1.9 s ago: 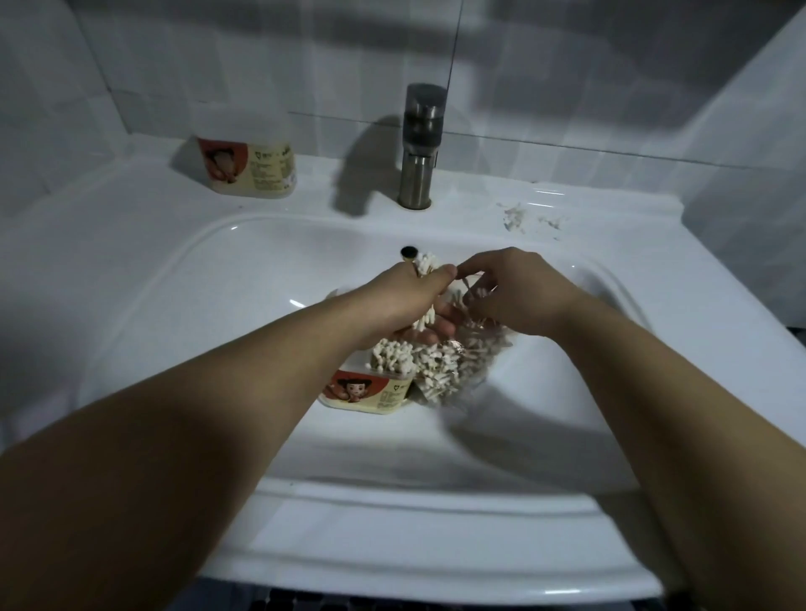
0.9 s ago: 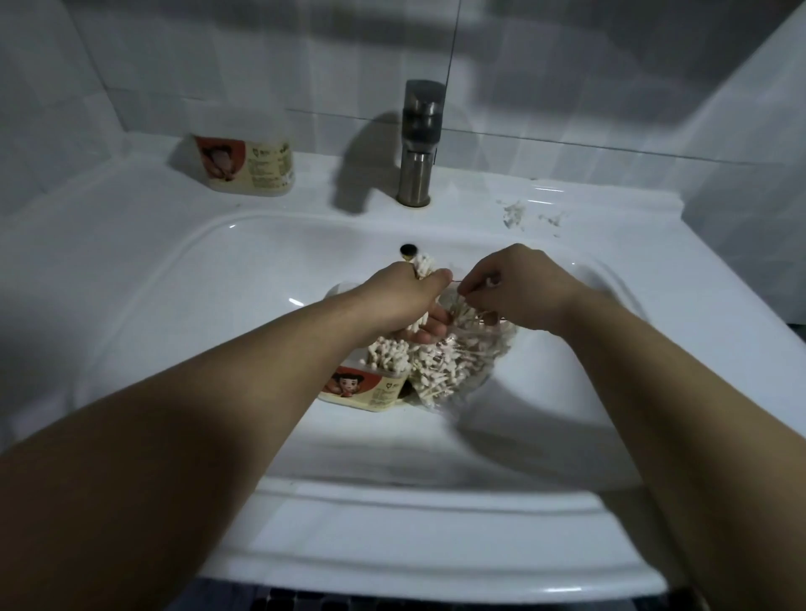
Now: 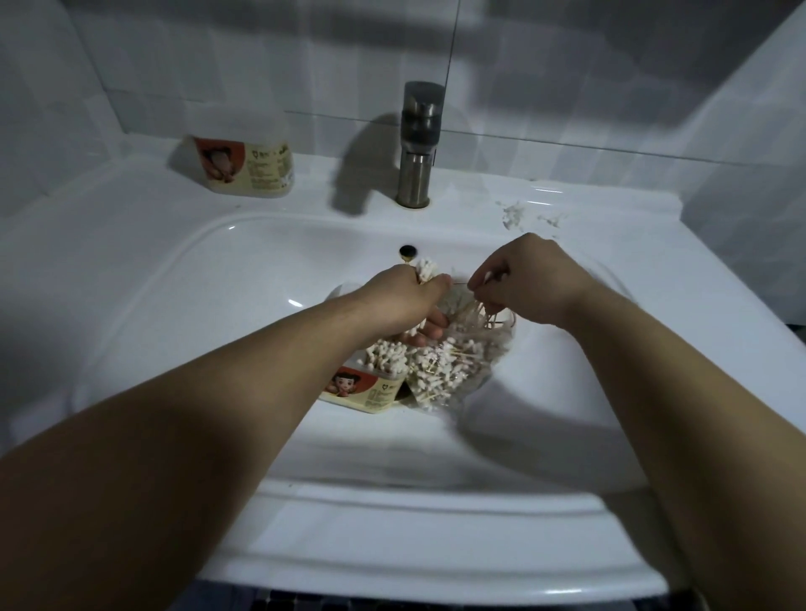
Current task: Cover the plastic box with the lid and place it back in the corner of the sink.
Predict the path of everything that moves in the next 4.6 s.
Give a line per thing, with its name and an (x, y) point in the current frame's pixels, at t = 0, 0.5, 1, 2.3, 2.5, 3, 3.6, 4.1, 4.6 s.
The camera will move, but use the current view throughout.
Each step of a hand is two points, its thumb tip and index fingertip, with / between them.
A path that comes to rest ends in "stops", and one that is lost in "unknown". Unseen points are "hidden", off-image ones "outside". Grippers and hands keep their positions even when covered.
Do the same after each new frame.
bundle of cotton swabs: (424, 283) (419, 264) (418, 252) (399, 234) (414, 235) (437, 263) (424, 250) (436, 263) (435, 264)
left hand: (447, 273)/(443, 303) (447, 252)/(439, 290) (461, 254)/(448, 281) (417, 238)/(431, 246) (431, 240)/(444, 256) (456, 273)/(453, 278) (446, 246)/(453, 272) (456, 288)/(459, 282) (453, 269)/(461, 284)
right hand: (486, 289)/(469, 289) (507, 259)/(492, 256) (492, 254)/(488, 249) (502, 262)/(493, 258) (488, 266)/(480, 263) (473, 272)/(471, 264) (481, 263)/(481, 258) (472, 256)/(466, 247) (484, 251)/(479, 236)

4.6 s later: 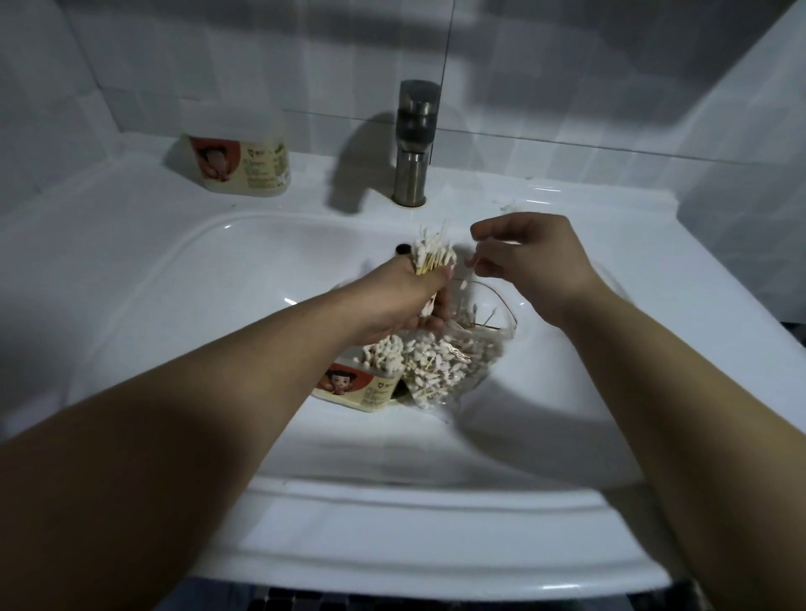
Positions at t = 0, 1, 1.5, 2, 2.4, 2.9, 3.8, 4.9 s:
bundle of cotton swabs: (431, 262) (427, 265) (420, 265) (411, 256) (414, 257) (421, 259) (438, 266) (430, 266)
clear plastic bag of cotton swabs: (457, 350) (457, 350) (457, 350) (445, 361) (441, 371) (446, 364) stops
left hand: (449, 267)/(457, 282) (454, 268)/(465, 275) (447, 271)/(459, 269) (434, 246)/(442, 269) (438, 252)/(445, 274) (442, 264)/(446, 289) (459, 275)/(467, 280) (460, 272)/(467, 280)
right hand: (479, 249)/(475, 234) (434, 305)/(416, 251) (432, 321)/(430, 236) (464, 333)/(439, 321) (460, 340)/(450, 338) (474, 308)/(457, 310) (474, 278)/(464, 269) (473, 249)/(468, 251)

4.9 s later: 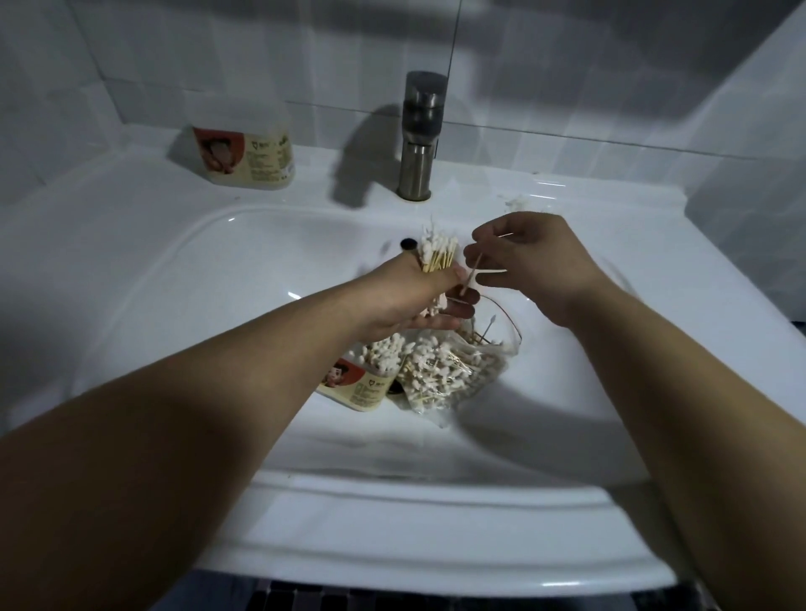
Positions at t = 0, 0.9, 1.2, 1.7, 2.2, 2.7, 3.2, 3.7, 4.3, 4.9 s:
bundle of cotton swabs: (436, 261) (434, 255) (435, 253) (435, 255) (436, 254) (446, 261) (438, 262) (426, 256) (430, 245) (420, 242)
clear plastic bag of cotton swabs: (455, 360) (441, 375) (435, 377) (437, 374) (467, 343) (472, 340) (472, 333) stops
left hand: (465, 267)/(473, 275) (453, 265)/(449, 274) (451, 265)/(449, 277) (452, 267)/(448, 277) (452, 260)/(457, 272) (464, 266)/(469, 276) (449, 270)/(452, 275) (447, 254)/(455, 264) (465, 250)/(461, 263) (434, 249)/(446, 248)
right hand: (478, 244)/(474, 246) (452, 344)/(445, 342) (454, 341)/(450, 343) (483, 340)/(477, 347) (496, 304)/(475, 308) (492, 279)/(470, 280) (513, 254)/(493, 246) (520, 234)/(510, 224) (487, 249)/(486, 238) (490, 245)/(493, 230)

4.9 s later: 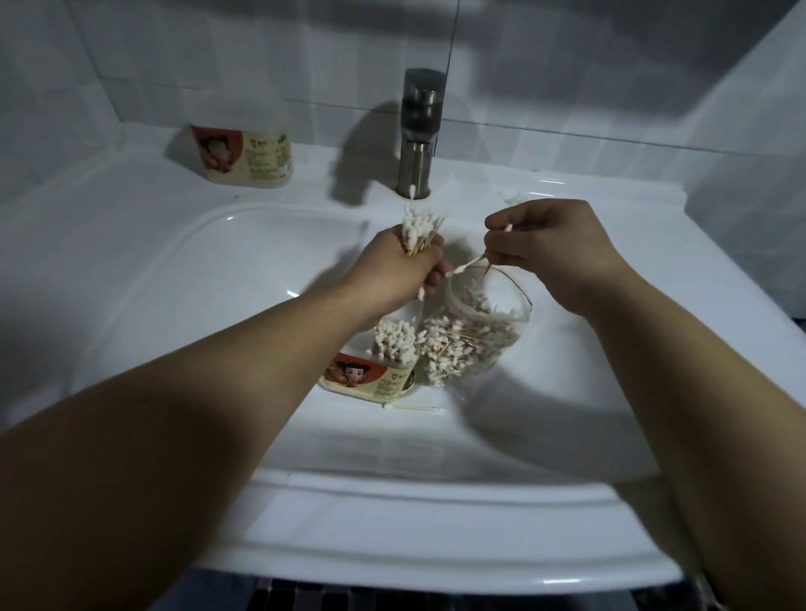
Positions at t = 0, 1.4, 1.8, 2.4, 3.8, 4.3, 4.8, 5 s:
bundle of cotton swabs: (419, 239) (436, 252) (431, 250) (402, 240) (425, 256) (426, 253) (425, 257) (408, 255)
left hand: (433, 247)/(445, 246) (463, 271)/(472, 273) (459, 259)/(461, 265) (426, 240)/(427, 247) (455, 273)/(467, 271) (454, 285)/(467, 281) (448, 283)/(463, 279) (442, 255)/(437, 265)
right hand: (489, 242)/(492, 228) (450, 281)/(441, 186) (463, 266)/(441, 213) (450, 404)/(446, 405) (417, 321)/(432, 198) (406, 308)/(413, 212) (404, 326)/(414, 203) (437, 280)/(444, 227)

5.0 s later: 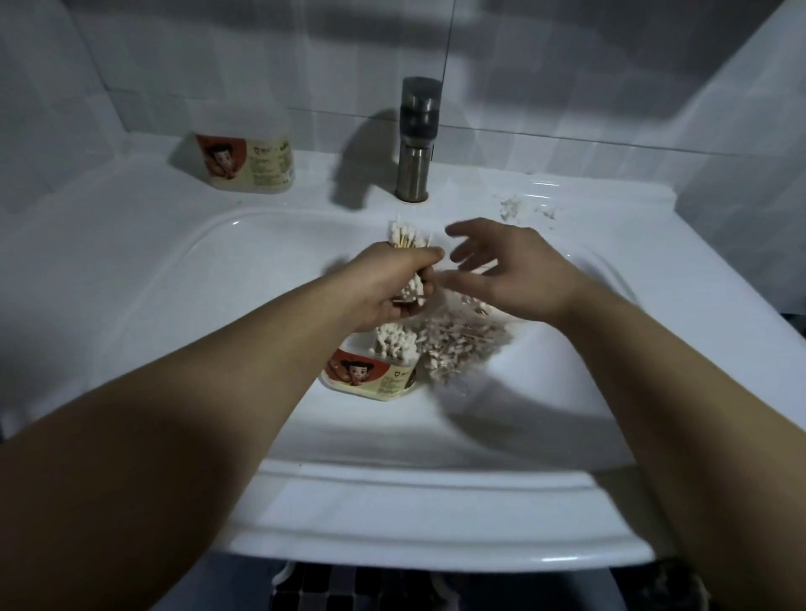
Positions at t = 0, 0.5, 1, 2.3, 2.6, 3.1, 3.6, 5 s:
bundle of cotton swabs: (408, 256) (411, 258) (440, 264) (419, 262) (410, 256) (419, 253) (409, 248) (430, 252)
left hand: (441, 255)/(437, 265) (442, 257)/(436, 269) (468, 266)/(472, 270) (444, 261)/(443, 265) (432, 248)/(433, 262) (454, 244)/(454, 254) (442, 255)/(446, 251) (467, 271)/(450, 261)
right hand: (437, 280)/(443, 228) (467, 321)/(452, 316) (466, 288)/(479, 296) (494, 241)/(490, 239) (506, 240)/(500, 238) (483, 232)/(476, 228) (493, 230)/(489, 222) (478, 257)/(473, 250)

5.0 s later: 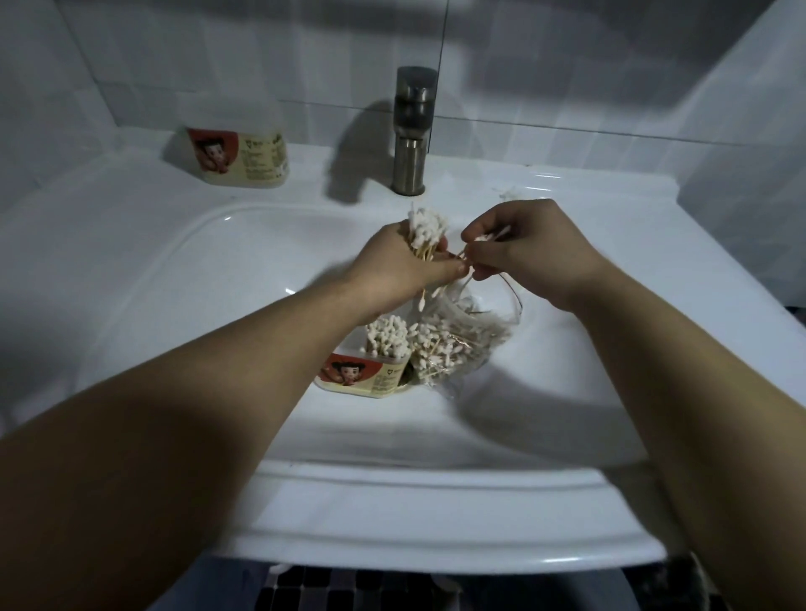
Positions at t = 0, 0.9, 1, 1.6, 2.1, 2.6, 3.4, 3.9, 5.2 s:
bundle of cotton swabs: (426, 247) (419, 246) (420, 248) (434, 256) (429, 251) (423, 246) (404, 246) (411, 252) (430, 270)
clear plastic bag of cotton swabs: (462, 333) (462, 333) (462, 333) (462, 333) (462, 333) (462, 333) (462, 333) (449, 349) (454, 344)
left hand: (464, 265)/(446, 255) (441, 238)/(447, 255) (444, 240)/(451, 252) (462, 260)/(463, 267) (459, 256)/(462, 255) (458, 257)/(462, 259) (443, 246)/(440, 253) (448, 250)/(442, 258) (459, 282)/(451, 296)
right hand: (475, 251)/(470, 244) (469, 251)/(471, 238) (468, 250)/(469, 235) (468, 241)/(466, 206) (443, 260)/(434, 229) (425, 290)/(438, 207) (434, 271)/(438, 216) (459, 329)/(440, 318) (470, 310)/(460, 310)

